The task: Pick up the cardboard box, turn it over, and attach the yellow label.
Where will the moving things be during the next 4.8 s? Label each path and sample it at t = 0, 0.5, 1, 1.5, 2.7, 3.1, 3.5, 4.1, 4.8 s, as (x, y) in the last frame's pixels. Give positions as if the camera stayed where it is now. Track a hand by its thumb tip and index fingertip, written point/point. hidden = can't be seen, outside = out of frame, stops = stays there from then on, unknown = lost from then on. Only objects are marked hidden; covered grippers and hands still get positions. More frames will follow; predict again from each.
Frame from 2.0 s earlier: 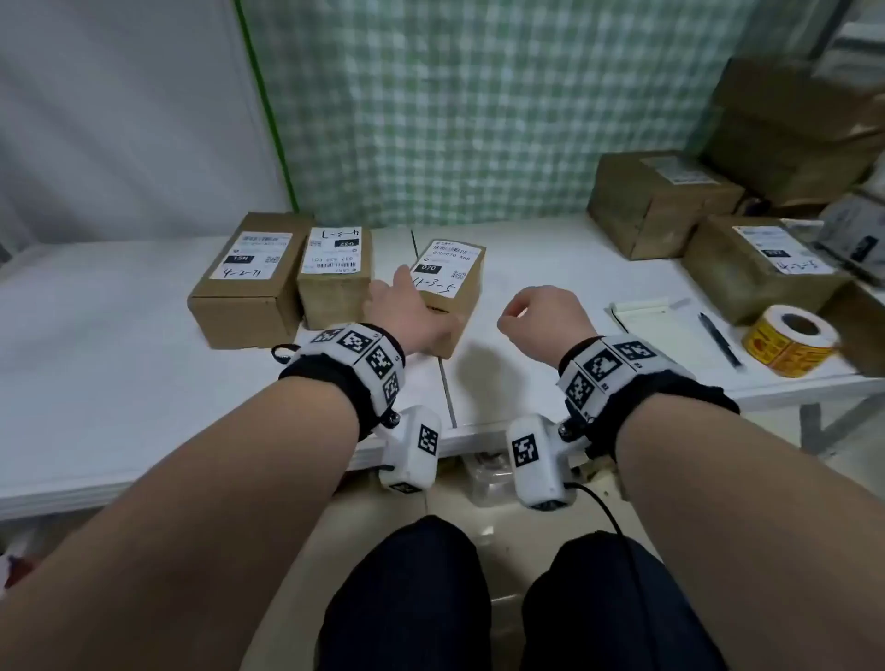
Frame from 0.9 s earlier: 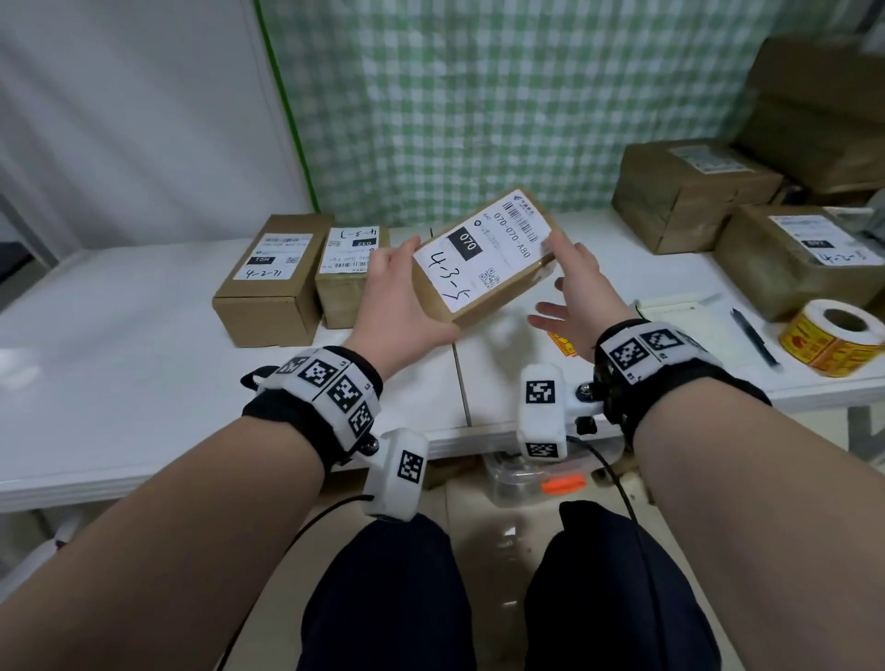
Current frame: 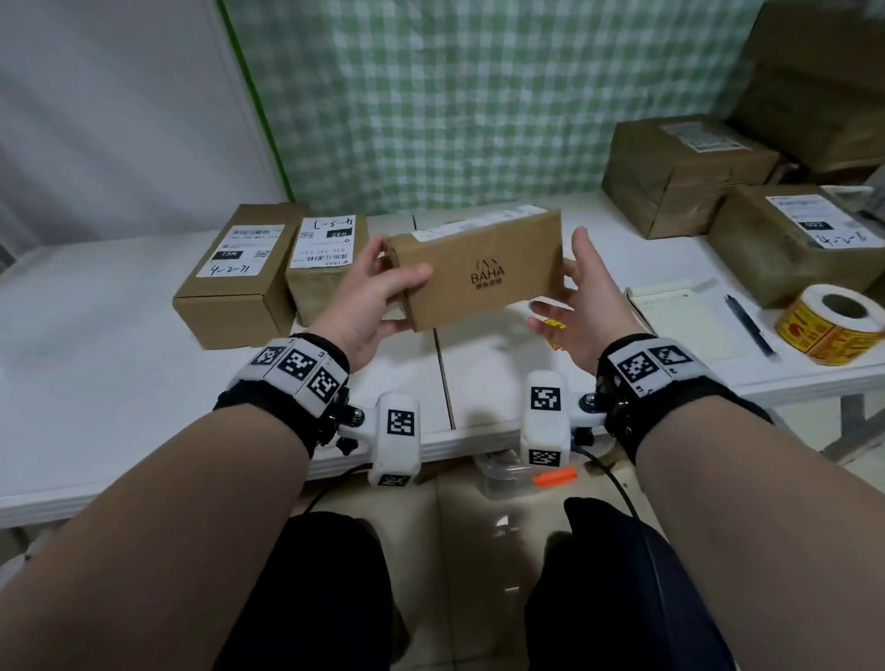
small cardboard box marked 4-3-5 with BAHA logo: (478, 267) (467, 285) (469, 298) (460, 307) (460, 331) stops
yellow fragile label: (555, 332) (555, 332) (556, 327) (557, 330) (514, 266) (465, 260) (459, 257) (467, 268) (486, 269)
left hand: (429, 274)/(406, 242) (407, 253)/(406, 255) (421, 260)/(411, 269) (413, 258)/(408, 278) (487, 264)/(484, 246) (463, 264)/(457, 267) (462, 258)/(450, 270) (464, 273)/(446, 249) (486, 270)/(485, 287)
right hand: (573, 229)/(534, 258) (570, 297)/(562, 297) (562, 342)/(575, 333) (572, 330)/(573, 310) (515, 239)/(525, 272) (487, 263)/(491, 287) (480, 292)/(479, 297) (482, 282)/(483, 289) (480, 283)/(484, 297)

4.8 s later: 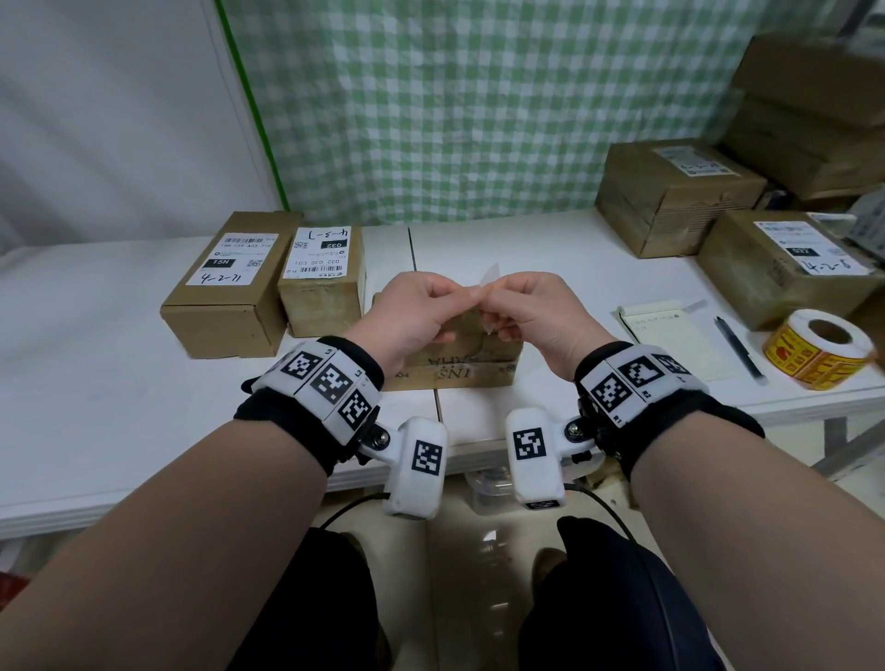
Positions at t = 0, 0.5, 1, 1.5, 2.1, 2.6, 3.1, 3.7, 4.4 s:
yellow fragile label: (483, 288) (479, 297) (480, 296) (484, 299) (476, 277) (459, 257) (473, 280) (474, 282) (462, 267)
left hand: (482, 288)/(481, 305) (474, 285)/(481, 299) (474, 273)/(480, 292) (475, 283)/(480, 296) (458, 283)/(465, 293) (430, 242)/(484, 284) (458, 278)/(464, 287) (456, 288)/(459, 296) (443, 273)/(446, 280)
right hand: (476, 301)/(479, 315) (475, 276)/(485, 299) (480, 282)/(489, 297) (493, 274)/(502, 295) (508, 270)/(516, 285) (494, 268)/(499, 282) (500, 267)/(507, 283) (507, 270)/(535, 288) (566, 260)/(587, 280)

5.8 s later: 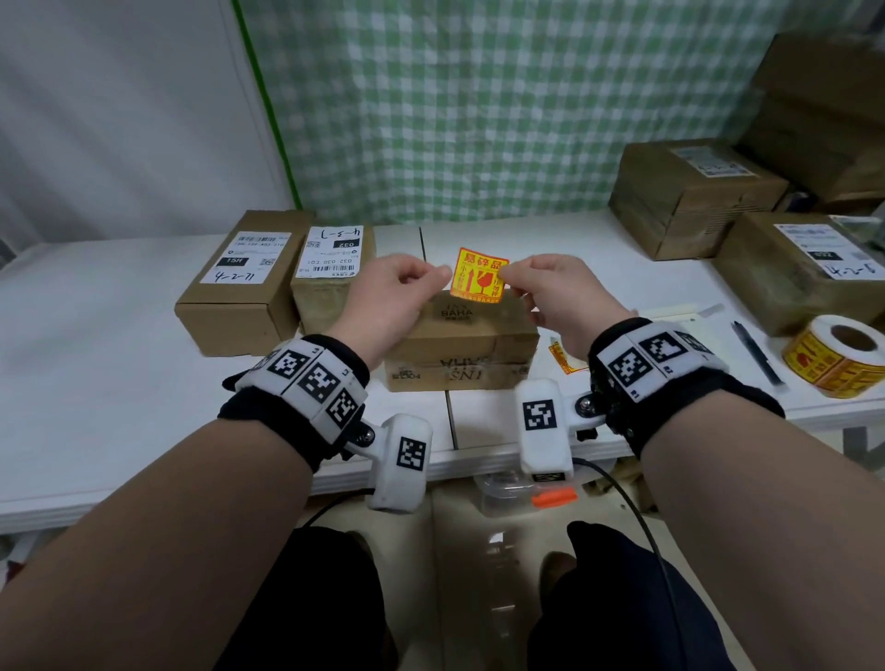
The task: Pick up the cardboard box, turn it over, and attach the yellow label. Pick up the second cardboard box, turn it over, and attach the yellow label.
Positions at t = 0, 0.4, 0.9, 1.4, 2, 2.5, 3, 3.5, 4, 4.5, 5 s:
small cardboard box marked 4-3-5 with BAHA logo: (462, 338) (462, 338) (462, 338) (462, 338) (456, 336) (481, 264) (493, 243) (488, 238) (495, 243) stops
small taped cardboard box marked 4-3-7: (332, 274) (332, 274) (332, 274) (332, 274) (332, 274) (332, 274) (332, 274) (332, 274) (345, 274) (386, 283) (461, 301)
yellow fragile label: (478, 277) (461, 297) (459, 307) (458, 309) (457, 312) (481, 292) (497, 266) (488, 262) (495, 264) stops
left hand: (450, 266)/(448, 280) (444, 293)/(434, 312) (451, 310)/(431, 323) (470, 341)/(466, 285) (433, 309)/(386, 287) (448, 251)/(425, 229) (471, 226)/(469, 225) (432, 222)/(424, 211) (368, 279)/(335, 263) (395, 301)/(348, 251) (414, 358)/(422, 272)
right hand: (499, 272)/(500, 282) (470, 289)/(481, 299) (456, 310)/(476, 305) (448, 312)/(455, 283) (508, 294)/(523, 293) (512, 267)/(535, 235) (514, 248)/(528, 224) (498, 241)/(500, 220) (414, 297)/(409, 281) (459, 278)/(453, 271) (499, 264)/(495, 269)

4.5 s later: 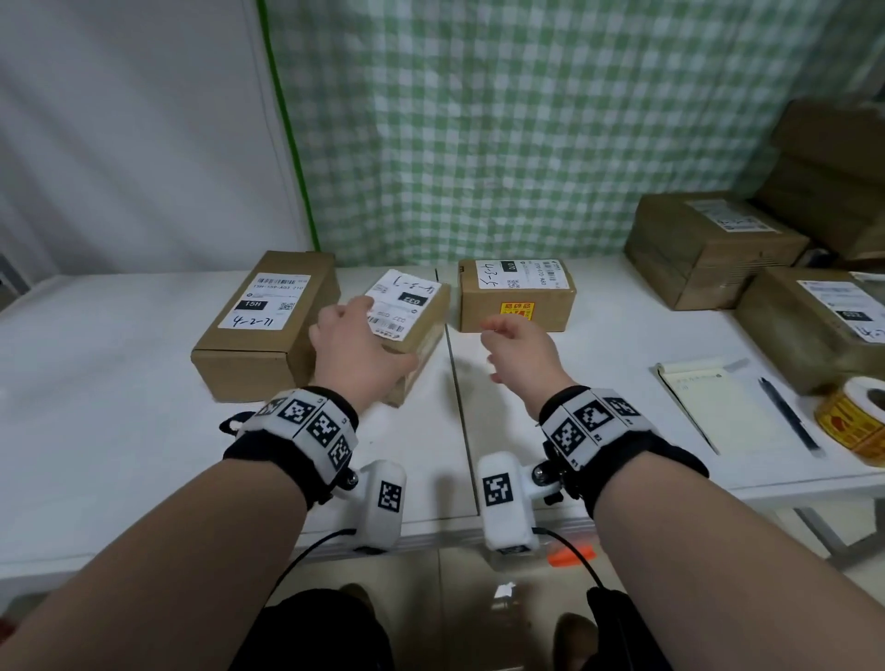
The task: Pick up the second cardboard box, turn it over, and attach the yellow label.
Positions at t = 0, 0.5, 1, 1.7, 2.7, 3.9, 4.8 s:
small taped cardboard box marked 4-3-7: (405, 329) (485, 355) (482, 368) (489, 396) (483, 385) (485, 394) (485, 394)
yellow fragile label: (604, 410) (604, 410) (604, 410) (604, 410) (604, 410) (604, 410) (582, 412)
left hand: (417, 353)/(370, 300) (440, 418)/(451, 329) (445, 414)/(420, 296) (420, 312)/(451, 379) (453, 360)/(427, 338) (523, 400)/(500, 330) (523, 405)/(500, 330)
right hand: (485, 332)/(477, 322) (530, 322)/(522, 324) (541, 393)/(558, 359) (567, 323)/(526, 358) (572, 364)/(554, 379) (648, 386)/(653, 379) (576, 425)/(582, 400)

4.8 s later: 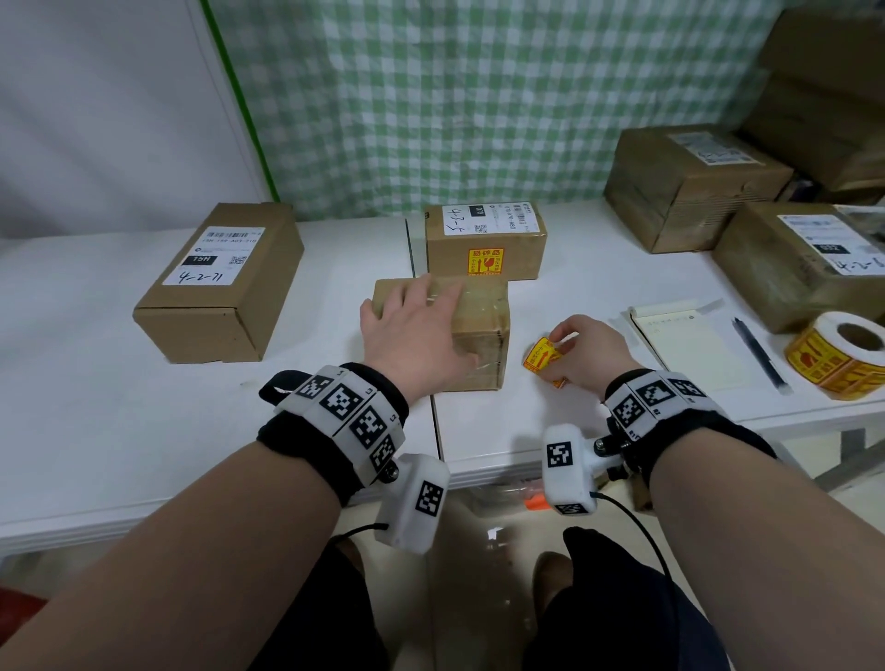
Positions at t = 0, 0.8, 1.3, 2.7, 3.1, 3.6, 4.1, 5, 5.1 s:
yellow fragile label: (543, 357) (500, 284) (428, 277) (448, 300) (465, 313) (469, 319) (465, 301) (453, 286) (452, 287)
left hand: (484, 352)/(461, 276) (484, 289)/(478, 277) (415, 281)/(415, 300) (437, 308)/(434, 284) (461, 304)/(465, 303) (451, 306)/(453, 319) (448, 292)/(456, 301) (441, 295)/(445, 307) (439, 294)/(445, 306)
right hand: (544, 372)/(550, 346) (493, 276)/(510, 293) (450, 314)/(449, 315) (474, 301)/(468, 304) (463, 302)/(464, 319) (470, 314)/(473, 326) (460, 304)/(479, 315) (469, 286)/(480, 300) (464, 290)/(473, 303)

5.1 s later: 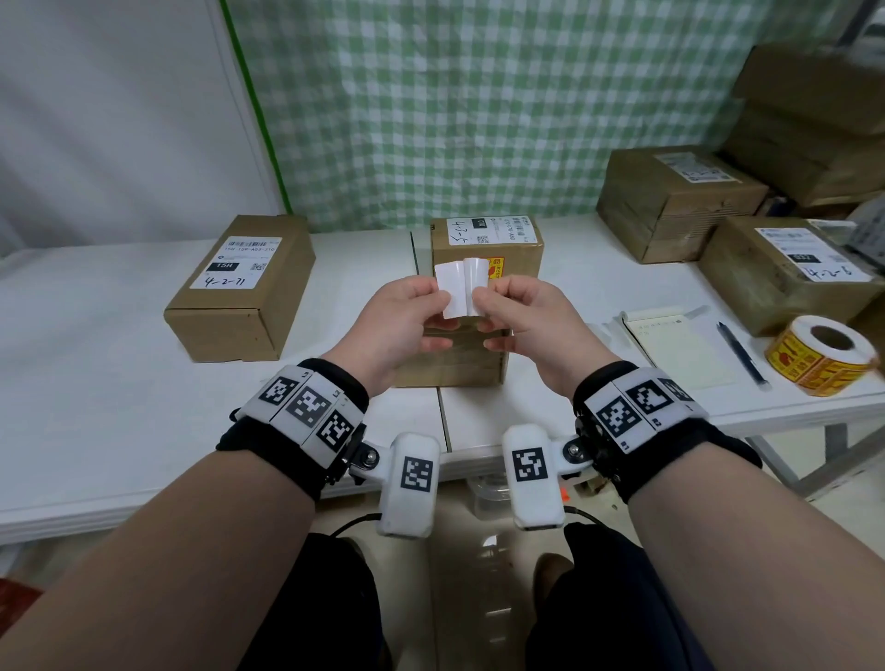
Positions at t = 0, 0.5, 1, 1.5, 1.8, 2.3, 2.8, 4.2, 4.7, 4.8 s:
yellow fragile label: (460, 288) (465, 284) (472, 267) (487, 284) (480, 280) (476, 272) (462, 254) (459, 297) (458, 310) (458, 313)
left hand: (448, 295)/(455, 304) (459, 295)/(450, 313) (464, 279)/(459, 293) (481, 295)/(474, 307) (476, 288)/(467, 297) (486, 295)/(471, 288) (427, 260)/(431, 261) (443, 316)/(433, 275) (451, 346)/(430, 279) (451, 346)/(430, 280)
right hand: (471, 291)/(479, 302) (480, 289)/(483, 301) (568, 298)/(570, 294) (571, 316)/(573, 297) (518, 273)/(526, 285) (474, 279)/(484, 291) (481, 256)/(481, 259) (471, 293)/(477, 299) (469, 304)/(477, 312) (468, 307)/(474, 314)

